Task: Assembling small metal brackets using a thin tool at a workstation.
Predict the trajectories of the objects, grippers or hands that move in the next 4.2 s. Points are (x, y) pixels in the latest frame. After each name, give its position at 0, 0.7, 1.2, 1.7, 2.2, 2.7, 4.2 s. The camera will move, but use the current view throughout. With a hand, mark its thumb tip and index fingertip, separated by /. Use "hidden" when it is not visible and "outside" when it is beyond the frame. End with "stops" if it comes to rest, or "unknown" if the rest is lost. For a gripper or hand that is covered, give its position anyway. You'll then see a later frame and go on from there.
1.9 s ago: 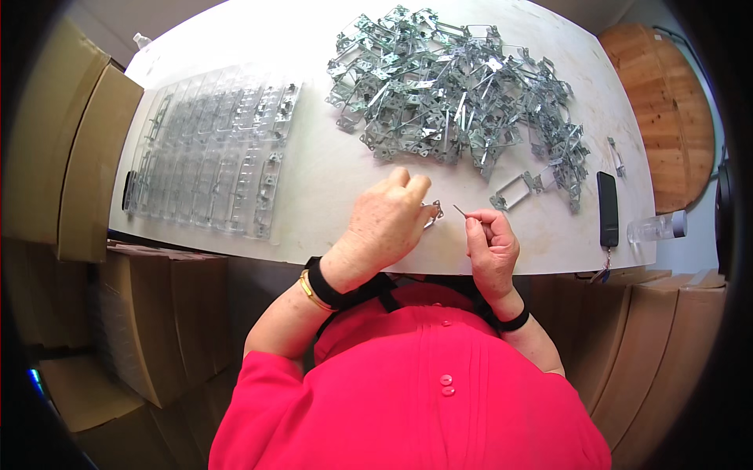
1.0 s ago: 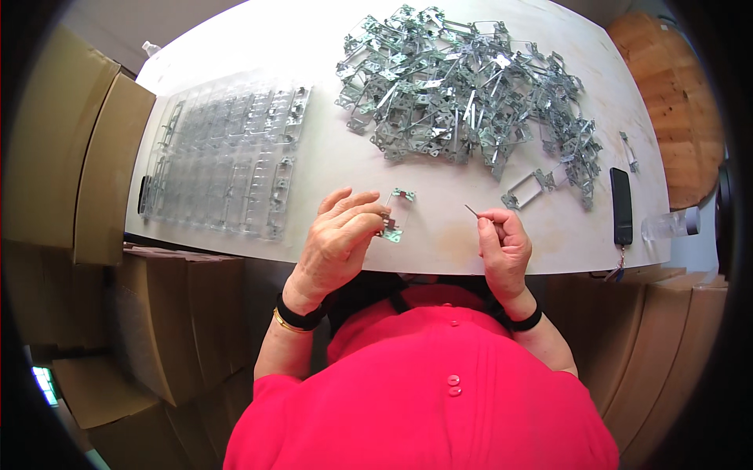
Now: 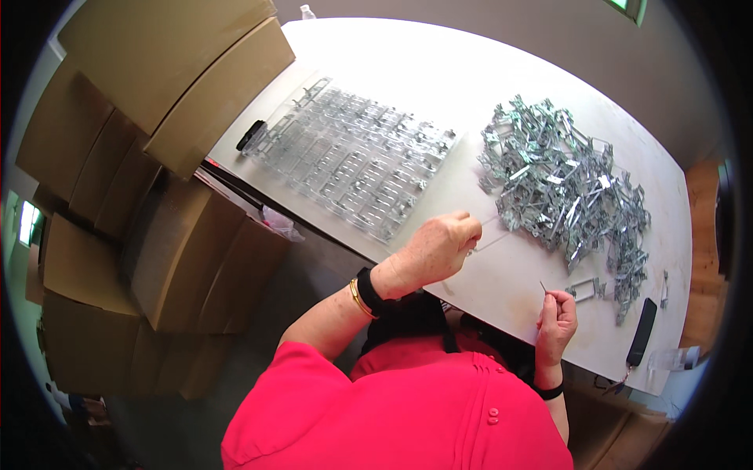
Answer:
rectangular metal bracket: (488, 234) (327, 40) (312, 90) (318, 93) (317, 92) (316, 94) (383, 102)
thin metal tool: (545, 289) (547, 285) (538, 279) (538, 282) (539, 281) (537, 279) (587, 330)
left hand: (471, 242)/(473, 239) (323, 61)/(325, 61) (303, 105)/(305, 103) (313, 107)/(315, 106) (313, 112)/(317, 110) (312, 109)/(313, 106) (549, 318)/(569, 296)
right hand: (549, 296)/(548, 294) (551, 288)/(550, 290) (544, 284)/(543, 288) (545, 286)/(543, 290) (544, 285)/(543, 289) (545, 284)/(542, 288) (587, 338)/(586, 337)

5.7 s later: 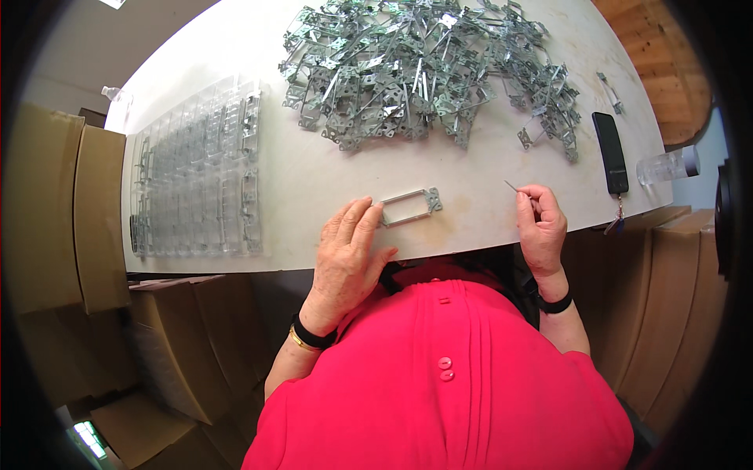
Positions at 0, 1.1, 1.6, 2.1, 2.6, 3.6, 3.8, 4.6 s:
rectangular metal bracket: (406, 208) (409, 212) (409, 212) (409, 212) (409, 212) (414, 233) (413, 226) (406, 207)
thin metal tool: (514, 188) (495, 187) (494, 187) (494, 187) (493, 188) (490, 191) (489, 194) (455, 202)
left hand: (386, 248)/(378, 205) (396, 261)/(391, 214) (395, 262)/(395, 221) (397, 263)/(396, 220) (396, 263)/(396, 222) (391, 259)/(400, 241) (391, 256)/(398, 238) (385, 226)/(385, 208)
right hand: (520, 195)/(520, 193) (503, 195)/(506, 192) (502, 195)/(505, 192) (502, 196)/(504, 192) (501, 196)/(504, 192) (500, 197)/(503, 195) (500, 200)/(502, 196) (468, 209)/(467, 201)

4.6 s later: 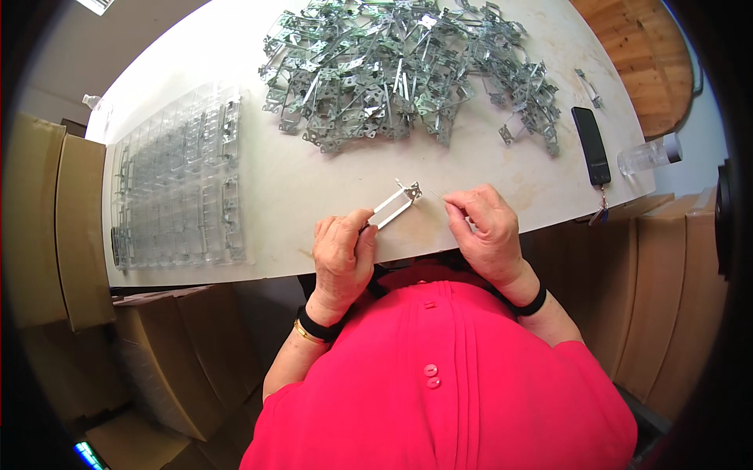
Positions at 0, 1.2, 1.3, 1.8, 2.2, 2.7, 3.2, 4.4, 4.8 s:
thin metal tool: (440, 201) (425, 194) stops
right hand: (453, 208)/(452, 200) (437, 200)/(439, 196) (437, 201)/(439, 197) (435, 207)/(435, 196) (435, 208)/(432, 192) (433, 207)/(431, 192) (435, 206)/(434, 193) (438, 207)/(440, 202) (439, 205)/(441, 202)

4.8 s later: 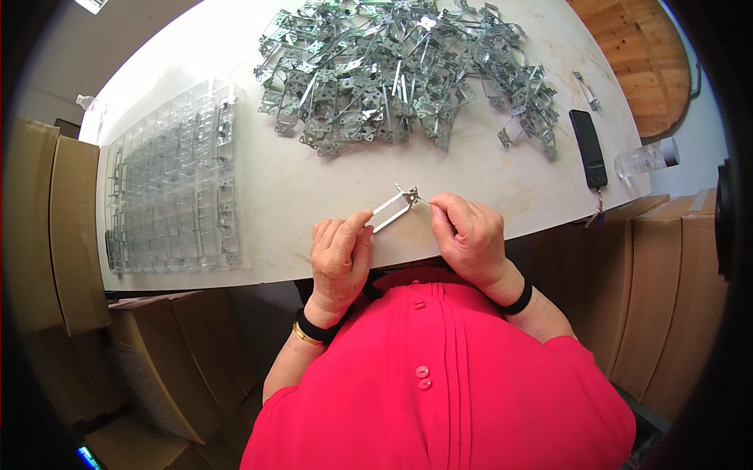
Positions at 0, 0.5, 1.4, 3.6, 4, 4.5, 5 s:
rectangular metal bracket: (388, 210) (388, 210) (388, 210) (388, 210) (391, 213) (403, 203) (405, 200)
thin metal tool: (426, 202) (426, 203) (425, 202) hidden (433, 202) (445, 193) (446, 193)
left hand: (365, 230)/(367, 212) (365, 230)/(367, 213) (365, 230)/(367, 213) (364, 230)/(366, 213) (367, 230)/(367, 212) (399, 211)/(403, 179) (406, 204)/(410, 195)

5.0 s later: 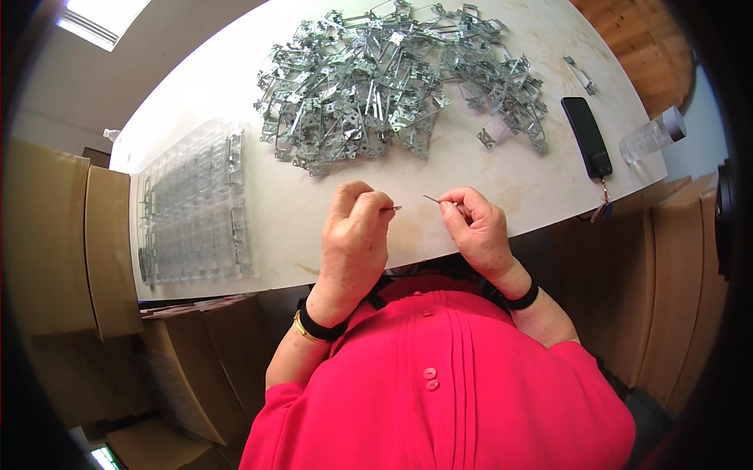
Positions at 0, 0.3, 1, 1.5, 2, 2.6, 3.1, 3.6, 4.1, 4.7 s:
rectangular metal bracket: (385, 210) (371, 215) (373, 223) stops
thin metal tool: (433, 200) (435, 200) (401, 212) (406, 215) (406, 213) (406, 211) (402, 213) (410, 209) stops
left hand: (387, 214)/(387, 205) (350, 229)/(341, 230) (354, 244)/(343, 246) (356, 243)/(345, 233) (358, 245)/(350, 243) (358, 239)/(352, 236) stops
right hand: (444, 207)/(443, 205) (443, 206)/(444, 204) (411, 220)/(407, 211) (419, 224)/(412, 212) (416, 221)/(414, 215) (416, 223)/(410, 214) (412, 223)/(408, 214) (422, 218)/(419, 212) stops

